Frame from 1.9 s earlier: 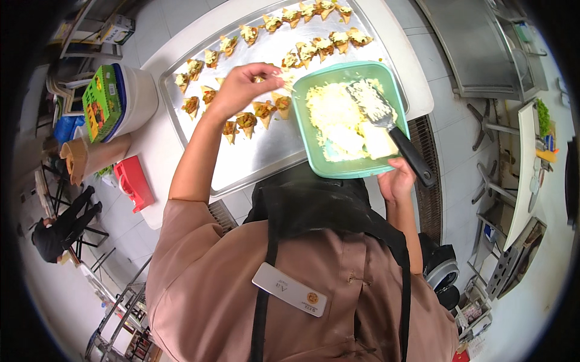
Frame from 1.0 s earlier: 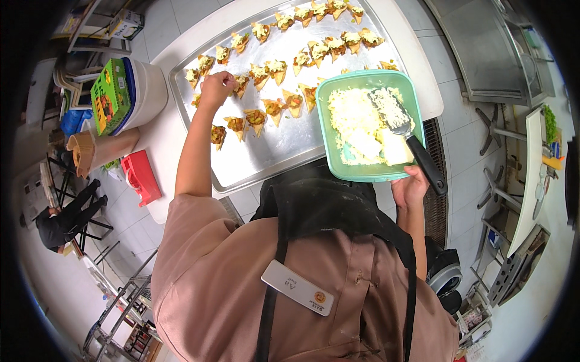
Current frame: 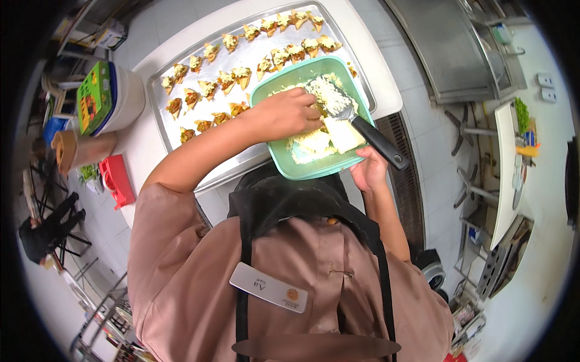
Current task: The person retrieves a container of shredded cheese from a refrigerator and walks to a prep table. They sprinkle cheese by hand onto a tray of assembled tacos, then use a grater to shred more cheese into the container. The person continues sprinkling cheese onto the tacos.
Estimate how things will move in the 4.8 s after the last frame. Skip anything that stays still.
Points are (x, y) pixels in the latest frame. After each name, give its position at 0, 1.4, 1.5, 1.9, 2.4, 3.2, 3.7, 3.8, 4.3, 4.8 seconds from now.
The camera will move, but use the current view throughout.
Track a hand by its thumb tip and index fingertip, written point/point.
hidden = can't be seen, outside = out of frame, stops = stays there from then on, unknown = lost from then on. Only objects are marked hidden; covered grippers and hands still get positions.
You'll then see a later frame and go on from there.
green plastic container: (314, 119) (265, 170) (253, 166) (289, 172) (316, 189) (278, 166) (269, 166) (266, 167) stops
black-handled cheese grater: (353, 118) (302, 160) (291, 157) (323, 188) (341, 213) (314, 182) (305, 182) (303, 184) stops
block of cheese: (343, 134) (295, 178) (287, 175) (311, 198) (324, 216) (300, 192) (291, 193) (289, 194) stops
left hand: (303, 128)/(317, 122) (237, 176)/(230, 163) (212, 159)/(209, 151) (172, 103)/(171, 101) (185, 97)/(184, 93) (204, 113)/(208, 103) (238, 169)/(238, 166) (237, 170)/(237, 167) (233, 161)/(236, 156) (212, 142)/(218, 134)
right hand: (360, 149)/(349, 131) (315, 186)/(303, 170) (305, 186)/(294, 168) (318, 222)/(319, 192) (331, 243)/(337, 216) (307, 215)/(309, 187) (297, 215)/(300, 187) (296, 216)/(299, 188) (296, 216)/(295, 187) (293, 215)/(293, 185)

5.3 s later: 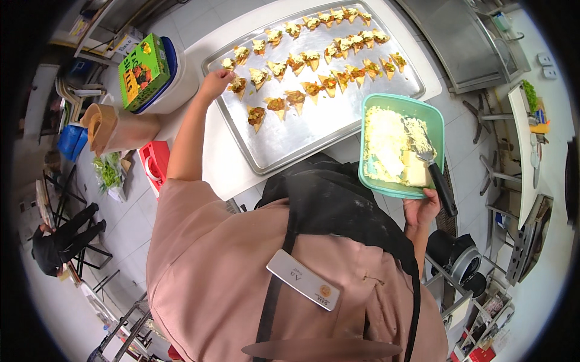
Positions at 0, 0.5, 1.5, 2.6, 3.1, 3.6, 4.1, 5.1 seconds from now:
green plastic container: (401, 146) (406, 148) (407, 121) (494, 198) (459, 316) outside stops
black-handled cheese grater: (430, 163) (434, 165) (441, 136) (497, 216) (448, 328) outside outside outside
block of cheese: (415, 170) (418, 172) (424, 144) (486, 215) (445, 320) (405, 360) stops
left hand: (235, 73)/(234, 77) (237, 81)/(234, 79) (398, 100)/(397, 95) (502, 199)/(505, 197) (467, 319)/(467, 317) outside/(424, 361) outside (410, 361)/outside
right hand: (426, 191)/(422, 167) (428, 194)/(426, 170) (439, 162)/(431, 140) (491, 226)/(491, 217) (444, 330)/(448, 323) outside/(405, 361) outside outside

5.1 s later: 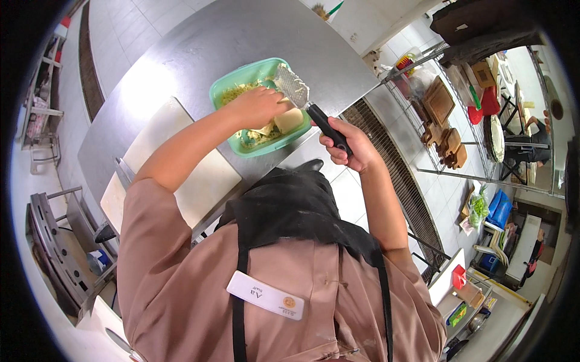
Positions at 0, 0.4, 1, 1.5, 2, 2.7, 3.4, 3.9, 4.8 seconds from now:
black-handled cheese grater: (309, 107) (308, 102) (296, 118) (289, 122) (290, 122) (282, 115) (283, 121) stops
block of cheese: (289, 119) (289, 119) (233, 103) (241, 95) (271, 101) (251, 80) (272, 104) stops
left hand: (269, 117)/(289, 108) (270, 121)/(294, 116) (239, 96)/(245, 83) (240, 99)/(254, 69) (279, 106)/(287, 92) (267, 91)/(271, 81) (264, 103)/(268, 95) (263, 94)/(261, 92) (274, 110)/(274, 92)
right hand: (333, 117)/(314, 123) (336, 115)/(314, 122) (315, 132)/(297, 137) (305, 131)/(291, 137) (298, 130)/(292, 140) (289, 125)/(287, 139) (289, 131)/(290, 142) (285, 136)/(286, 144) (287, 131)/(283, 141)

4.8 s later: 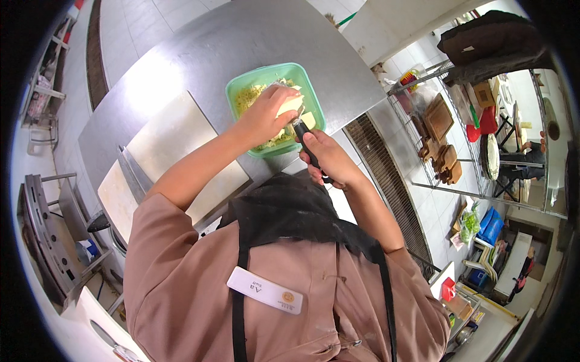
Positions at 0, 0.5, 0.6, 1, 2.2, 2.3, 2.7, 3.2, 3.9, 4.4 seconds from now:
black-handled cheese grater: (298, 124) (295, 126) (296, 124) (294, 126) (301, 124) (302, 125) (298, 128) (306, 115) (297, 123) (298, 127)
block of cheese: (289, 106) (274, 88) (286, 100) (271, 91) (287, 105) (285, 102) (279, 93) (293, 103) (291, 105) (272, 91)
left hand: (293, 112)/(294, 94) (285, 101)/(284, 87) (284, 104)/(283, 92) (279, 100)/(279, 90) (296, 111)/(287, 92) (289, 106)/(282, 89) (283, 100)/(281, 87) (293, 104)/(294, 96) (289, 109)/(290, 99) (286, 99)/(276, 71)
right hand: (305, 133)/(298, 142) (304, 136)/(299, 146) (302, 134)/(297, 143) (303, 135)/(299, 145) (310, 133)/(300, 142) (311, 134)/(301, 142) (302, 139)/(301, 148) (308, 126)/(310, 136) (301, 136)/(300, 139) (307, 134)/(298, 143)

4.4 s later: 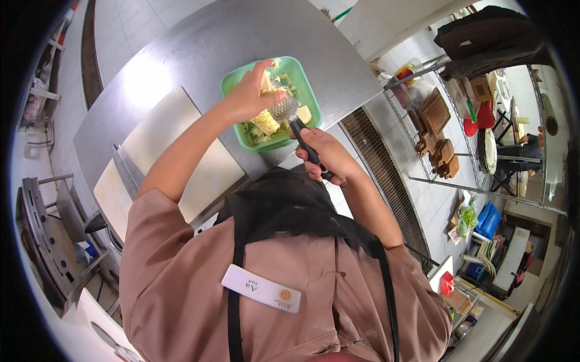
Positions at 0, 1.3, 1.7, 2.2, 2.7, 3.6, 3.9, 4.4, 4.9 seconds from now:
left hand: (281, 92)/(270, 64) (276, 90)/(268, 86) (277, 87)/(271, 84) (283, 90)/(280, 82) (288, 98)/(282, 91) (293, 108)/(300, 103) (279, 85)/(287, 78) (291, 95)/(297, 89) (294, 101)/(304, 93)
right hand: (303, 128)/(293, 137) (292, 146)/(295, 151) (295, 146)/(297, 148) (295, 145)/(297, 146) (294, 138)/(300, 144) (292, 147)/(296, 141) (292, 163)/(300, 144) (296, 156)/(302, 142) (294, 150)/(299, 137)

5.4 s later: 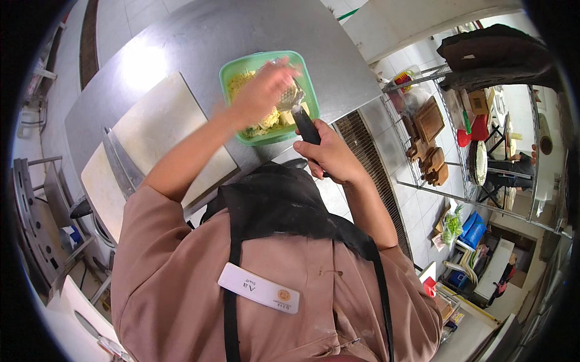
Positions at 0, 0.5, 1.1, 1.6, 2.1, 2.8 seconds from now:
green plastic container: (269, 97) (269, 97) (269, 97) (272, 97) (275, 93) (305, 105)
black-handled cheese grater: (296, 109) (297, 113) (300, 108) (309, 100) (308, 102) (335, 114)
left hand: (288, 80)/(296, 74) (278, 68)/(287, 60) (255, 40)/(259, 43) (263, 60)/(256, 58) (234, 74)/(254, 50) (280, 81)/(290, 75)
right hand: (296, 145)/(300, 133) (296, 148)/(302, 136) (305, 135)/(303, 135) (334, 102)/(313, 115) (303, 148)/(303, 138) (327, 135)/(318, 127)

